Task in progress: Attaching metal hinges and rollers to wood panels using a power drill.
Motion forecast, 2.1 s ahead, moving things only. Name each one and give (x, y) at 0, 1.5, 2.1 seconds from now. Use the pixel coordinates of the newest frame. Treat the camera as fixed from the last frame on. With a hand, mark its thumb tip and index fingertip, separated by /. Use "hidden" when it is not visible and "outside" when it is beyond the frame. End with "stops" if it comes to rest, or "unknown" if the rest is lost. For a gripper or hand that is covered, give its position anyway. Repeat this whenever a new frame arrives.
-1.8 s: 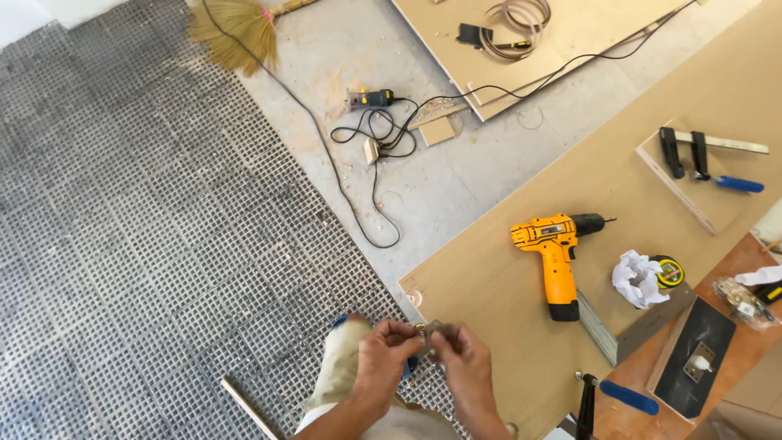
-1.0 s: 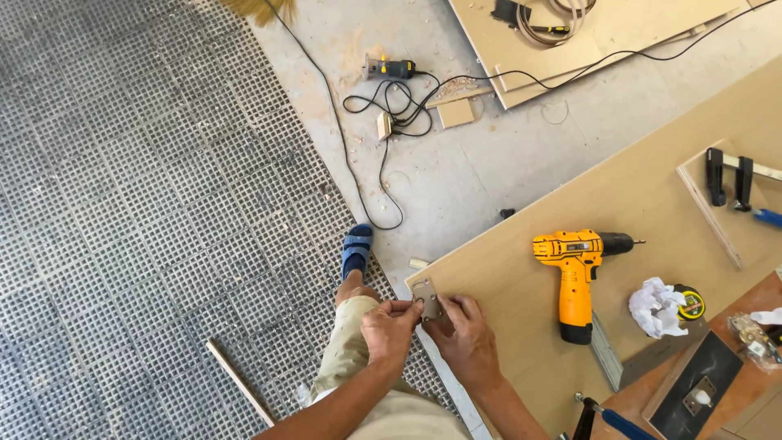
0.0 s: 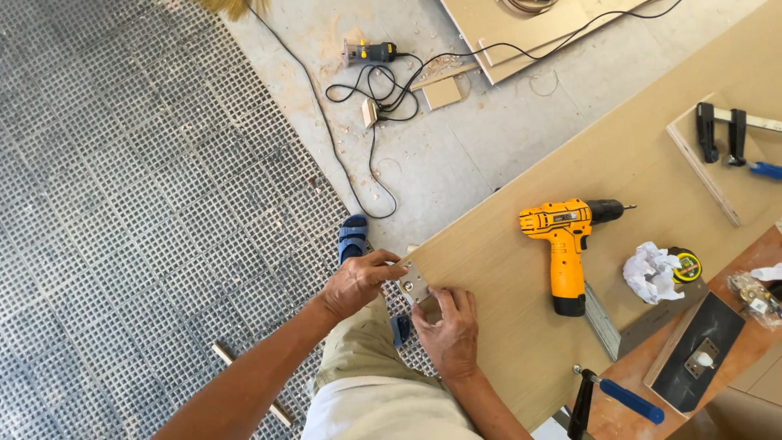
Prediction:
metal roller bracket plate: (413, 285) hidden (477, 294)
crumpled white paper screw packet: (653, 273) (669, 301) (672, 299)
left hand: (378, 276)/(405, 270) (643, 282)/(665, 278) (649, 290)/(663, 282)
right hand: (417, 307)/(433, 287) (683, 321)/(687, 310) (675, 316)/(681, 310)

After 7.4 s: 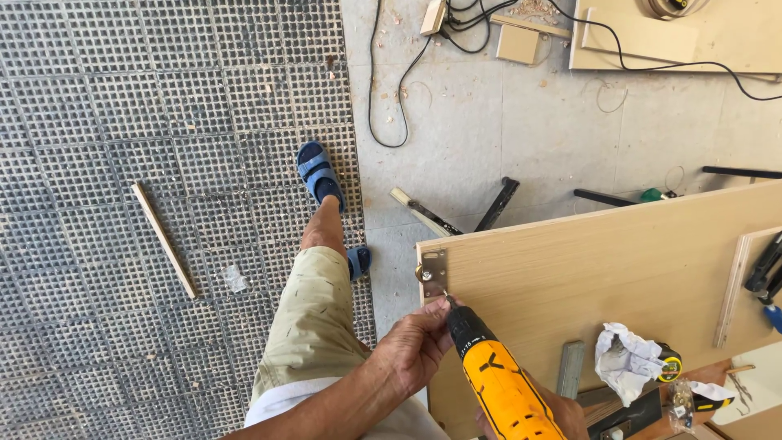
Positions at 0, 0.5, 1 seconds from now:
left hand: (445, 301)/(450, 302) (446, 302)/(452, 302) (403, 270)/(400, 242)

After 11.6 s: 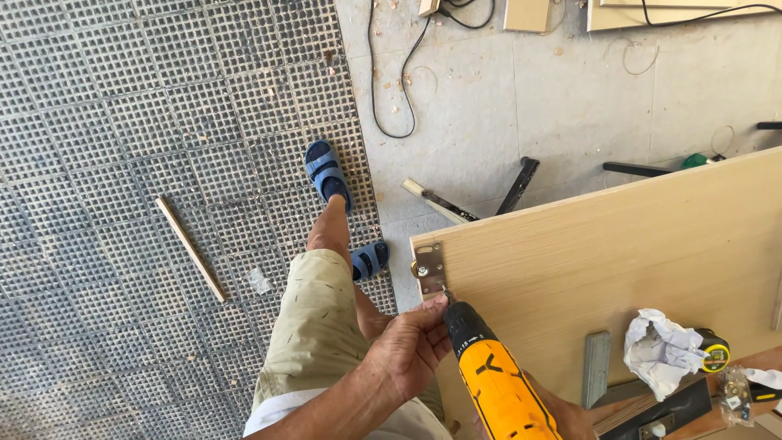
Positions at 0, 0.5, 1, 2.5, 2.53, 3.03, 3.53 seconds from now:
metal roller bracket plate: (429, 269) (429, 269) (443, 271) (446, 269) (446, 269) (461, 258) (454, 243)
yellow cordless drill: hidden hidden (511, 383) (513, 378) (516, 378) (563, 366) (568, 290)
left hand: (443, 298)/(448, 302) (414, 267)/(401, 231) (448, 286)/(439, 222) (451, 268)/(441, 245) (452, 268)/(442, 246) (463, 258)/(454, 230) (421, 212)/(474, 204)

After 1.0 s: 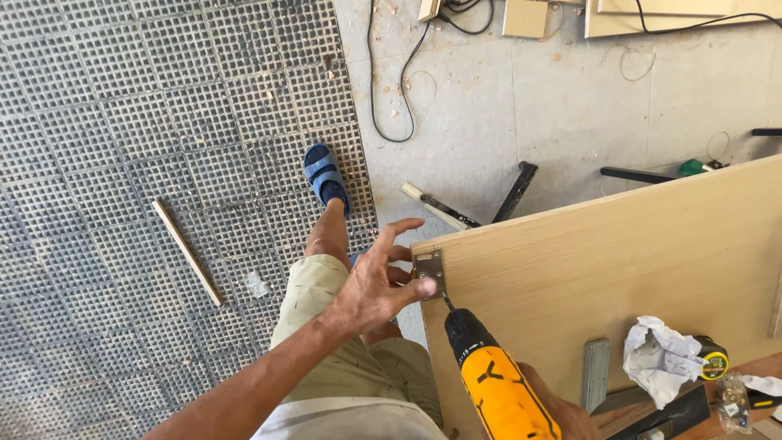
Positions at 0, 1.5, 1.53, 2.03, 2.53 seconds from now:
metal roller bracket plate: (429, 273) (431, 270) (431, 271) (446, 259) (439, 245)
yellow cordless drill: (497, 385) (498, 380) (501, 380) (544, 367) (551, 292)
left hand: (433, 287)/(426, 224) (437, 270)/(428, 247) (437, 270)/(428, 247) (448, 259)/(440, 231) (407, 213)/(458, 206)
right hand: (517, 439)/(519, 386) (531, 396)/(507, 334) (531, 396)/(506, 333) (549, 390)/(511, 291) (546, 328)/(598, 262)

